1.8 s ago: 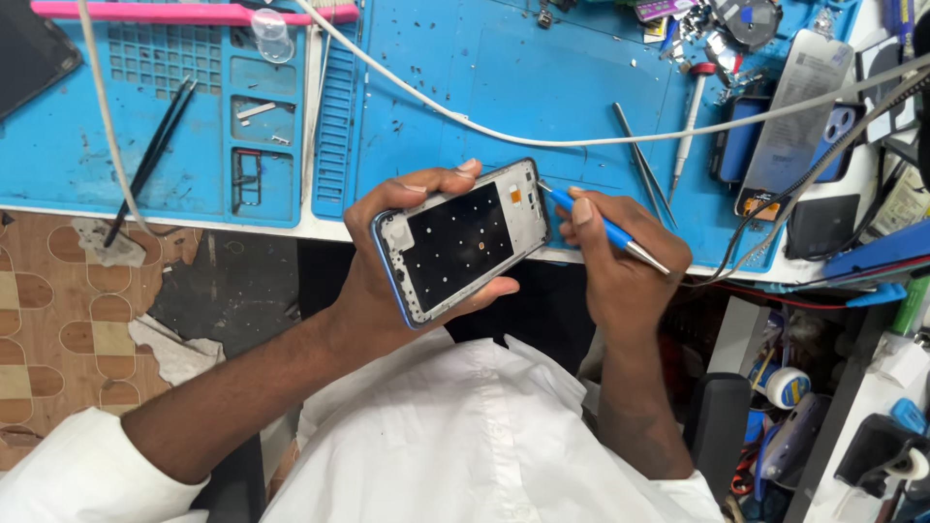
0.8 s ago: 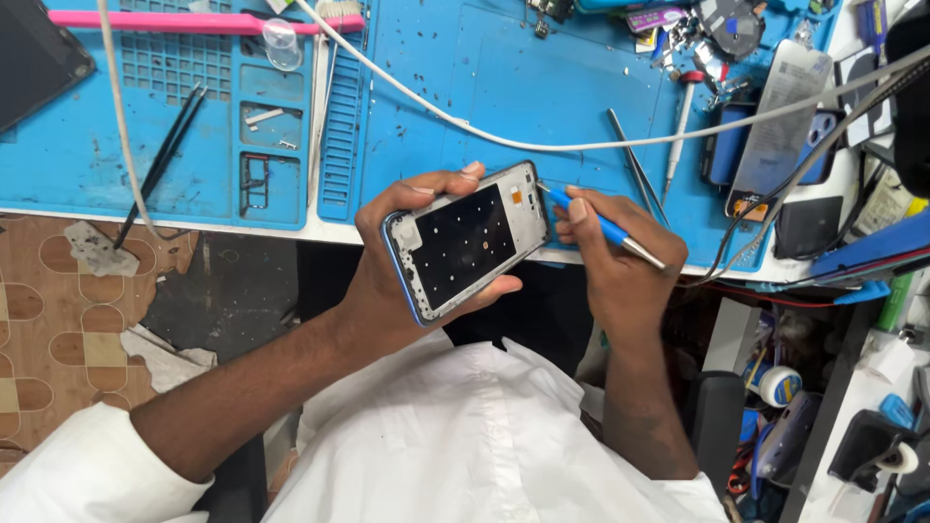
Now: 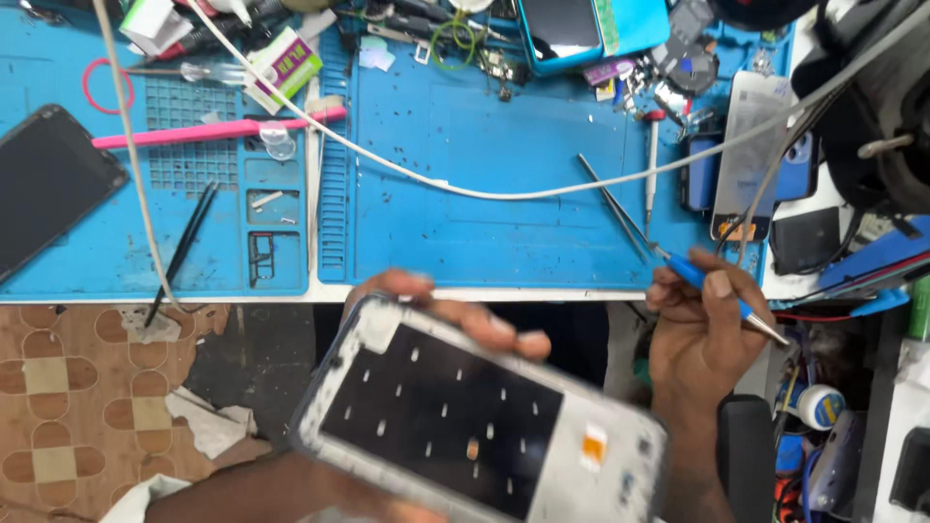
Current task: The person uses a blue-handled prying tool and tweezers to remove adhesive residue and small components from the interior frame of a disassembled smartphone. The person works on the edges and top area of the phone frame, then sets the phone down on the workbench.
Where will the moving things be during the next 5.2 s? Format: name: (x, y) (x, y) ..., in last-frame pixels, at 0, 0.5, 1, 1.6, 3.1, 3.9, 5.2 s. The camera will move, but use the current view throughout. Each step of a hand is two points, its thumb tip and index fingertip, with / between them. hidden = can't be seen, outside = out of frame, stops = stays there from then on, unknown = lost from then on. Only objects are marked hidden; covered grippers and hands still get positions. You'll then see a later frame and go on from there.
disassembled smartphone frame: (480, 421) (470, 258) (461, 249) (465, 252) (466, 256) (489, 393) (466, 212)
blue-handled prying tool: (719, 293) (618, 295) (609, 282) (521, 214) (530, 218) (707, 315) (605, 259)
left hand: (432, 511)/(421, 276) (486, 286)/(458, 190) (460, 260)/(451, 195) (467, 260)/(462, 218) (464, 264)/(460, 214) (471, 398)/(459, 264) (350, 262)/(404, 204)
right hand: (719, 279)/(700, 260) (581, 285)/(590, 270) (570, 271)/(577, 252) (475, 213)/(476, 188) (485, 216)/(483, 197) (686, 290)/(669, 278) (551, 240)/(550, 223)

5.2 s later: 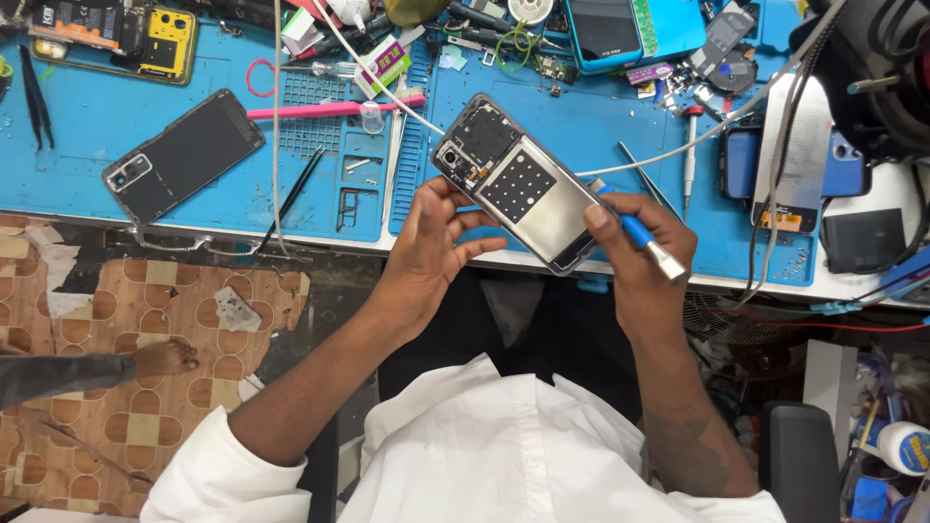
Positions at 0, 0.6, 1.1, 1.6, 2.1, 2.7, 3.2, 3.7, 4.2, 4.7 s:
disassembled smartphone frame: (517, 185) (502, 206) (501, 238) (499, 240) (500, 236) (502, 240) stops
blue-handled prying tool: (639, 234) (613, 227) (655, 237) (616, 235) (634, 253) (637, 211) (609, 212) (612, 214) (613, 215) (652, 221)
left hand: (426, 199)/(470, 181) (503, 251)/(461, 166) (512, 290)/(463, 204) (512, 297)/(460, 220) stops
right hand: (590, 214)/(591, 205) (572, 222)/(572, 199) (614, 226)/(620, 195) (583, 217)/(584, 199) (598, 239)/(595, 223) (597, 192)/(600, 176) (582, 194)/(580, 175) (577, 191)/(576, 175) (576, 192)/(575, 175) (621, 188)/(617, 192)

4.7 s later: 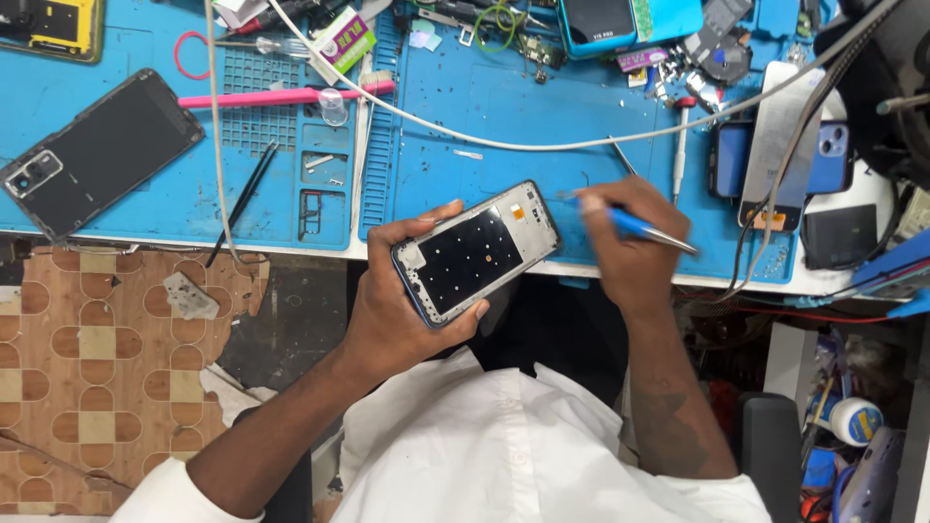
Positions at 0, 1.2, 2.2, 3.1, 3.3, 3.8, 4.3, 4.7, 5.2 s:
disassembled smartphone frame: (475, 253) (456, 249) (459, 258) (529, 277) (533, 278) (531, 285) (521, 281) stops
blue-handled prying tool: (629, 224) (575, 209) (592, 242) (585, 285) (583, 284) (639, 293) (597, 290) (579, 272) (595, 284)
left hand: (484, 306)/(430, 225) (480, 305)/(413, 228) (484, 311)/(420, 245) (510, 304)/(522, 280) (520, 303)/(530, 285) (537, 312)/(552, 286) (534, 309)/(540, 288) (532, 314)/(534, 294) (528, 311)/(526, 296)
right hand: (598, 188)/(593, 191) (538, 201)/(537, 184) (558, 233)/(556, 221) (549, 278)/(561, 236) (556, 273)/(562, 233) (601, 273)/(616, 260) (566, 272)/(575, 262) (549, 259)/(556, 248) (568, 269)/(572, 245)

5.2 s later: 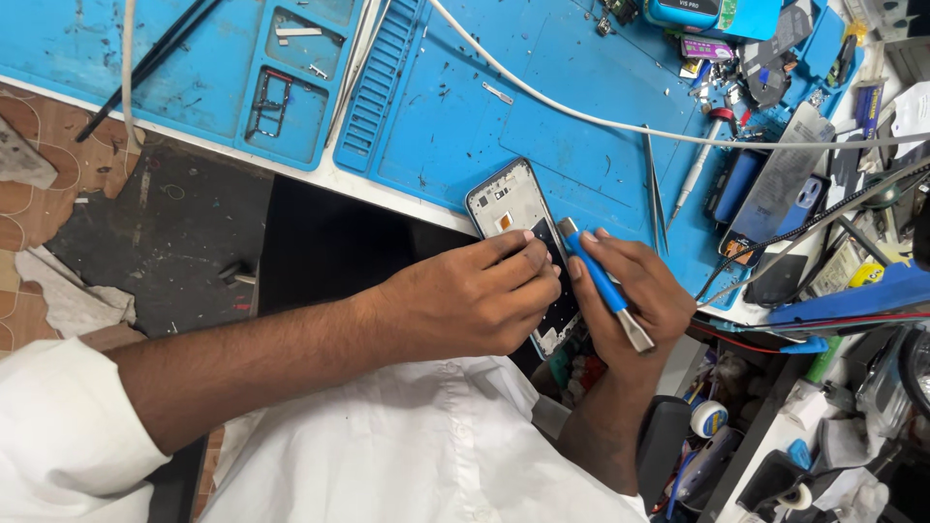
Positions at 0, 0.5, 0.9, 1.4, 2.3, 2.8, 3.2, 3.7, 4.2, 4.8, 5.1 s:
disassembled smartphone frame: (527, 257) (529, 260) (530, 262) (529, 257) (522, 240) (518, 233) stops
blue-handled prying tool: (604, 285) (593, 257) (588, 230) (625, 291) (611, 275) (622, 311) (632, 307) (613, 290) (605, 280) (617, 294) (612, 267)
left hand: (524, 295)/(526, 278) (530, 296)/(527, 282) (529, 296)/(523, 285) (530, 298)/(531, 277) (530, 270)/(531, 251) (527, 272)/(532, 251) (524, 267)/(532, 248) (527, 269)/(533, 245) (521, 267)/(527, 249) stops
right hand: (576, 259)/(595, 236) (564, 232)/(575, 208) (556, 209)/(563, 177) (579, 265)/(588, 237) (582, 257)/(593, 234) (588, 287)/(599, 264) (597, 284)/(612, 266) (580, 271)/(595, 251) (573, 255)/(584, 233) (574, 253)/(585, 231) (572, 241)/(582, 218)

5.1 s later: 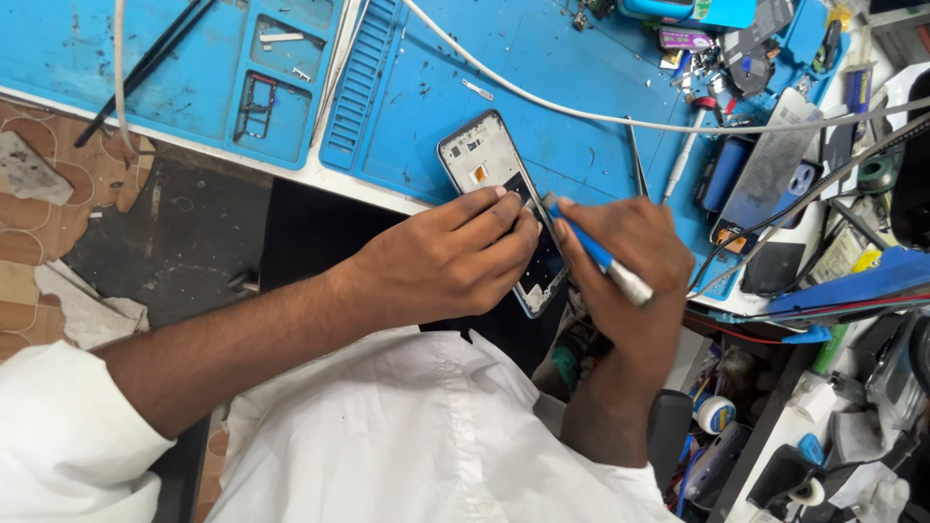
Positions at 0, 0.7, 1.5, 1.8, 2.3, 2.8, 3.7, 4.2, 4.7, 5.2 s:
disassembled smartphone frame: (504, 214) (506, 217) (500, 213) (499, 213) (496, 212) (497, 214) (533, 299) (524, 293) (523, 293) (512, 299)
blue-handled prying tool: (596, 248) (570, 193) (612, 294) (599, 292) (579, 289) (578, 267) (647, 248) (626, 237) (633, 238) (620, 245)
left hand: (506, 252)/(517, 232) (507, 253)/(512, 235) (510, 254)/(515, 234) (509, 256)/(516, 233) (509, 253)/(514, 232) (507, 254)/(512, 233) (525, 329)/(552, 311) (512, 324)/(537, 311) (503, 325)/(518, 311) (496, 332)/(511, 319)
right hand: (556, 225)/(564, 201) (538, 176)/(545, 149) (571, 266)/(583, 245) (572, 278)/(583, 255) (557, 271)/(569, 250) (552, 247)/(566, 223) (621, 221)/(630, 215) (586, 216)/(597, 217) (595, 207)/(607, 219) (586, 211)/(597, 222)

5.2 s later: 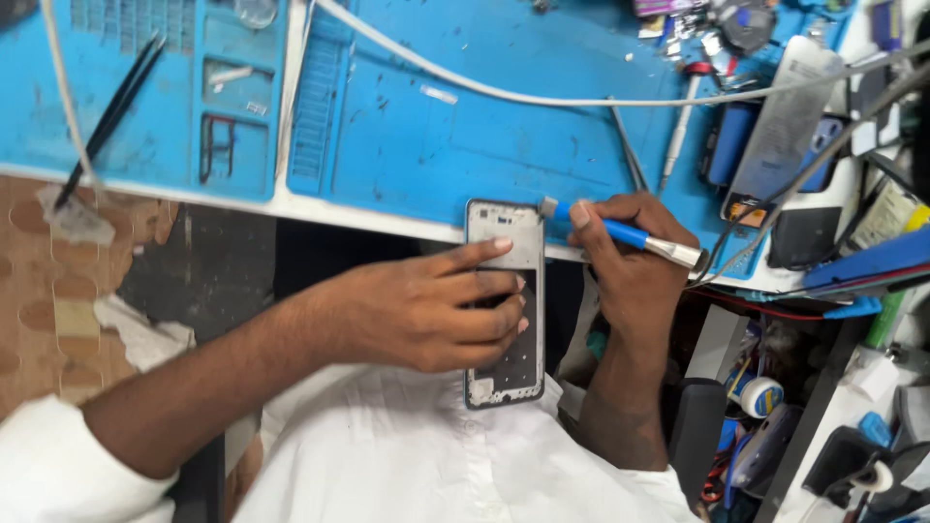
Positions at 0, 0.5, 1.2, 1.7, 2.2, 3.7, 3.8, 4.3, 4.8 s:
disassembled smartphone frame: (504, 302) (501, 298) (499, 289) (496, 293) (500, 295) (495, 284) (500, 295) (497, 287) (501, 281)
blue-handled prying tool: (622, 232) (624, 228) (625, 211) (622, 213) (637, 229) (597, 234) (586, 238) (602, 223) (602, 227)
left hand: (489, 338)/(503, 323) (475, 333)/(489, 328) (481, 325)/(490, 320) (473, 323)/(496, 319) (474, 323)/(501, 315) (472, 313)/(513, 305) (473, 312)/(511, 303) (463, 305)/(509, 303) (471, 307)/(511, 299)
right hand: (580, 199)/(595, 209) (574, 198)/(589, 203) (583, 196)/(590, 198) (578, 194)/(582, 194) (603, 202)/(612, 208) (549, 208)/(555, 192) (546, 206)/(552, 187) (566, 196)/(571, 184) (564, 197)/(572, 187)

